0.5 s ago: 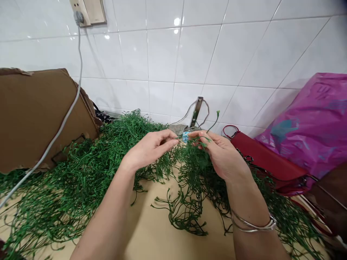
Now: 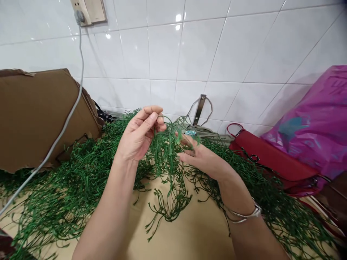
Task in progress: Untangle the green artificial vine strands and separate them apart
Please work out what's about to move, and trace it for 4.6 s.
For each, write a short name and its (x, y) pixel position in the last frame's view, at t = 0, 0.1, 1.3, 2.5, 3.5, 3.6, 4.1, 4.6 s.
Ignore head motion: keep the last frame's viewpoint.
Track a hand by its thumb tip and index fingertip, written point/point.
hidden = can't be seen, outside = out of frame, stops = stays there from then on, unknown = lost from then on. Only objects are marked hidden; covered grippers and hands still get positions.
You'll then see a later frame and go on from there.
green artificial vine sprig: (167, 134) (170, 133) (189, 137) (186, 137) (187, 137) (191, 140) stops
left hand: (160, 113)/(162, 111) (156, 111)/(157, 109) (174, 127)/(176, 131) (183, 140)/(184, 125) (181, 137)/(182, 140) (183, 141)/(183, 142) stops
right hand: (175, 152)/(173, 137) (172, 153)/(173, 148) (207, 137)/(206, 138) (205, 143)/(207, 132) (207, 139)/(203, 138) (209, 139)/(204, 139) (208, 138)/(204, 139) (202, 142)/(199, 142)

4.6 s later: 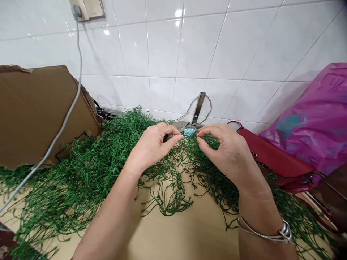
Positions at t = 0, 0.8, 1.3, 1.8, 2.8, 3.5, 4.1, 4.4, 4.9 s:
green artificial vine sprig: (189, 136) (186, 134) (192, 135) (198, 137) (193, 133) (196, 136) (192, 134) (196, 132) (200, 137)
left hand: (183, 136)/(181, 141) (187, 132)/(184, 141) (188, 135)/(184, 143) (194, 139)/(192, 148) (189, 133)/(188, 139) (193, 138)/(192, 147) (190, 132)/(190, 142) (192, 133)/(192, 142) (198, 139)/(192, 150)
right hand: (200, 138)/(197, 139) (220, 127)/(215, 123) (206, 135)/(204, 135) (216, 138)/(213, 137) (202, 135)/(198, 133) (204, 134)/(200, 134) (240, 132)/(238, 128) (202, 132)/(198, 127) (205, 135)/(203, 135)

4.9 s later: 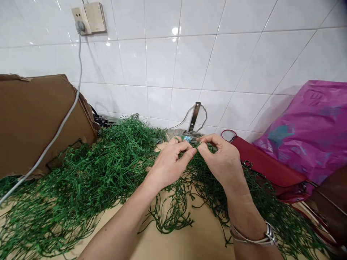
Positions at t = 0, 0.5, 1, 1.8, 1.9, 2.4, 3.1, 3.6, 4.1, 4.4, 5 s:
green artificial vine sprig: (196, 147) (191, 144) (193, 145) (189, 140) (192, 140) (197, 139) (202, 145) (198, 143) (194, 141) (196, 144) (192, 144)
left hand: (194, 149)/(188, 161) (189, 142)/(187, 154) (189, 143)/(187, 154) (185, 140)/(184, 150) (187, 141)/(186, 151) (180, 136)/(179, 128) (195, 149)/(193, 157) (193, 146)/(192, 152) (189, 145)/(189, 149) (192, 149)/(190, 154) (189, 150)/(187, 155)
right hand: (201, 144)/(198, 145) (246, 149)/(245, 150) (199, 148)/(194, 149) (238, 143)/(235, 144) (215, 142)/(210, 142) (203, 141)/(200, 143) (213, 138)/(208, 138) (239, 144)/(235, 140) (197, 149)/(195, 150) (199, 147)/(197, 147) (201, 143)/(201, 145)

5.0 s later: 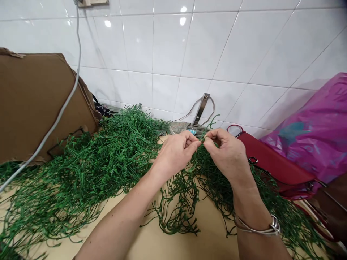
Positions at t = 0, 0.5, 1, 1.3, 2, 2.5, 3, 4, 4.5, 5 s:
green artificial vine sprig: (202, 138) (209, 133) (206, 133) (207, 138) (201, 143) (229, 168) (203, 145) (210, 137) (214, 145) (216, 148)
left hand: (199, 144)/(196, 149) (208, 140)/(204, 146) (203, 139)/(201, 145) (207, 144)/(201, 149) (200, 146)/(193, 153) (236, 172)/(217, 184) (208, 144)/(201, 157) (205, 142)/(201, 140) (207, 150)/(201, 154) (219, 156)/(207, 168)
right hand: (211, 137)/(211, 140) (242, 137)/(234, 134) (207, 141)/(206, 142) (209, 145)/(209, 140) (204, 146)/(204, 145) (226, 169)/(222, 183) (239, 183)/(225, 196) (211, 141)/(208, 146) (211, 150)/(209, 150) (215, 154)/(213, 153)

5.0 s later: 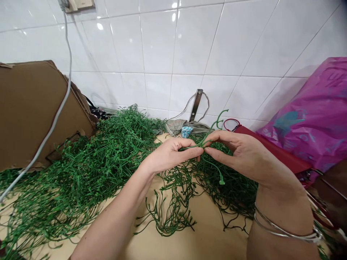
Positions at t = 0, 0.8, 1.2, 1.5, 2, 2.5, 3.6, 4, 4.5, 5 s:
green artificial vine sprig: (205, 143) (197, 142) (199, 134) (197, 136) (197, 137) (195, 156) (196, 124) (179, 126) (167, 128) (168, 124)
left hand: (207, 151)/(197, 163) (202, 144)/(186, 153) (199, 140)/(197, 152) (198, 140)/(186, 156) (196, 140)/(188, 155) (206, 150)/(182, 168) (195, 132)/(194, 135) (189, 126)/(186, 127) (171, 121)/(174, 123) (175, 119)/(181, 118)
right hand: (204, 149)/(203, 148) (241, 136)/(248, 141) (241, 129)/(231, 128) (196, 144)/(192, 142) (195, 139)/(200, 148) (267, 173)/(226, 183) (193, 141)/(195, 141) (181, 141)/(182, 141) (176, 160)/(169, 166) (236, 144)/(240, 146)

